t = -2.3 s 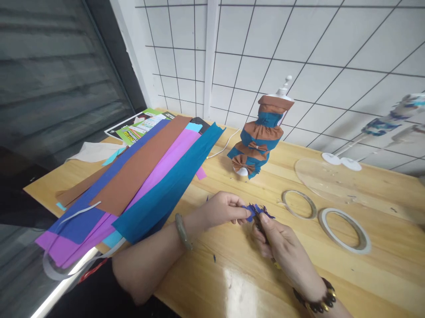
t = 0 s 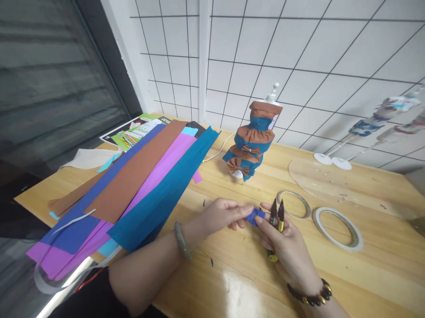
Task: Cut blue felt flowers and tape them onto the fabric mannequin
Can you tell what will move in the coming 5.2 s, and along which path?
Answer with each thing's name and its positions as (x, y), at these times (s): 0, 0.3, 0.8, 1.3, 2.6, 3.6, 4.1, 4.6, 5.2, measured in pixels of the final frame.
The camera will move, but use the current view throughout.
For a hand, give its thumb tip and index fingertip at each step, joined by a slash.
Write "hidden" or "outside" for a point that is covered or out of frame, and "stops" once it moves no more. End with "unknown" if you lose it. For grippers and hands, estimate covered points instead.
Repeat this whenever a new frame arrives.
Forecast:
blue felt flower piece: (254, 216) (252, 215) (247, 212) (241, 202) (246, 208) stops
yellow and black thread snips: (276, 226) (274, 225) (272, 225) (260, 236) (255, 234) (255, 230) stops
left hand: (252, 208)/(249, 222) (253, 216)/(249, 222) (248, 213)/(242, 217) (244, 202)/(244, 204) (251, 211)/(249, 214) (249, 210)/(249, 217) (249, 211)/(249, 220) stops
right hand: (256, 217)/(262, 205) (253, 216)/(260, 204) (250, 218)/(257, 207) (262, 218)/(245, 227) (257, 217)/(247, 243) (257, 216)/(246, 229) stops

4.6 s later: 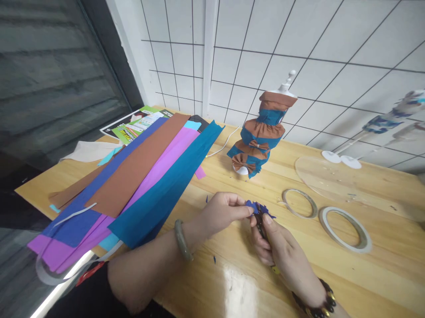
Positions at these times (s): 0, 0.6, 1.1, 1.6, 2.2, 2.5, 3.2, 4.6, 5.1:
left hand: (256, 210)/(254, 220) (255, 211)/(252, 220) (257, 213)/(255, 222) (257, 212)/(256, 220) (258, 212)/(256, 220) (259, 214)/(255, 222) (256, 218)/(251, 220) stops
right hand: (262, 216)/(253, 228) (263, 217)/(254, 229) (265, 215)/(254, 231) (267, 214)/(257, 234) (265, 216)/(255, 232) (264, 217)/(254, 230) (260, 222)/(253, 235) (259, 224)/(253, 238) (259, 223)/(255, 239)

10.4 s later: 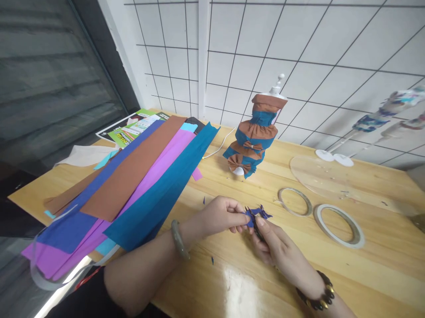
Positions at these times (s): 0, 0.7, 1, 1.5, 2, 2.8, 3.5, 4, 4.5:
blue felt flower piece: (250, 219) (253, 218) (253, 219) (254, 219) (252, 220) (253, 222) (251, 224) (250, 224) (248, 228)
left hand: (255, 219)/(247, 226) (255, 217)/(250, 225) (256, 217)/(251, 226) (257, 219)/(251, 226) (256, 220)/(250, 226) (256, 223)/(251, 228) (253, 226)/(252, 231) (252, 227)/(252, 230) (249, 229)/(249, 233)

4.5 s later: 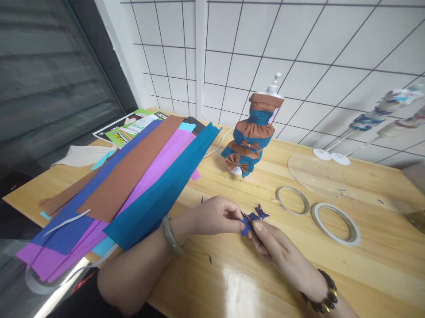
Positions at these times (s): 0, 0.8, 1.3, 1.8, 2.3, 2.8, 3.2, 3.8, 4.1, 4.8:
blue felt flower piece: (246, 227) (244, 227) (243, 228) (246, 224) (247, 218) (244, 205) (252, 214) (251, 214) (248, 210) (252, 215)
yellow and black thread snips: (252, 228) (251, 228) (265, 224) (266, 224) (268, 219) (266, 217) hidden hidden hidden (299, 244)
blue felt offcut: hidden hidden (256, 206) (272, 212) stops
left hand: (246, 228)/(247, 232) (244, 228)/(243, 232) (247, 230)/(244, 235) (249, 221)/(245, 229) (249, 217)/(246, 224) (244, 205)/(243, 211) (252, 214)/(250, 221) (251, 205)/(246, 220) (247, 208)/(242, 216) (249, 213)/(247, 223)
right hand: (252, 222)/(253, 245) (251, 224)/(253, 246) (267, 214)/(253, 224) (248, 224)/(250, 232) (253, 216)/(254, 225) (261, 220)/(258, 216) (259, 219)/(255, 203) (258, 216)/(257, 199) (265, 213)/(264, 199) (247, 223)/(249, 204)

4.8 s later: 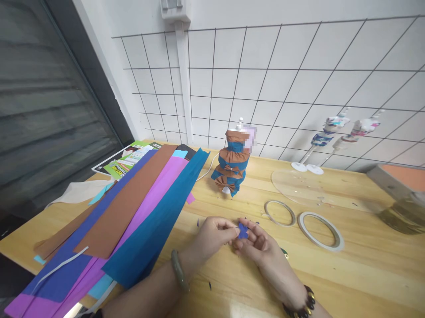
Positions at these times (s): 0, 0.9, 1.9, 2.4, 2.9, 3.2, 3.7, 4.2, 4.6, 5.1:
blue felt flower piece: (242, 231) (242, 231) (240, 244) (240, 245) (232, 229) (233, 227) (233, 229) (241, 244) (243, 243) (241, 230)
yellow and black thread snips: (284, 254) hidden hidden hidden (255, 235) (257, 240) (270, 223) (260, 231) (257, 231) (261, 232)
blue felt offcut: (246, 224) (246, 224) (246, 224) (246, 224) (246, 224) (242, 227) (253, 225) (240, 222) (240, 220) (251, 216)
left hand: (240, 230)/(239, 240) (238, 230)/(238, 240) (245, 246)/(242, 245) (242, 250)/(242, 250) (239, 229)/(232, 233) (239, 227)/(233, 230) (239, 229)/(232, 232) (250, 248)/(243, 249) (250, 245)/(246, 247) (250, 236)/(247, 235)
right hand: (237, 239)/(239, 221) (238, 238)/(240, 219) (242, 241)/(243, 219) (243, 242)/(242, 220) (258, 240)/(257, 236) (259, 246)/(258, 251) (276, 227)/(270, 224) (246, 237)/(246, 233) (243, 236)/(247, 238) (245, 229)/(248, 231)

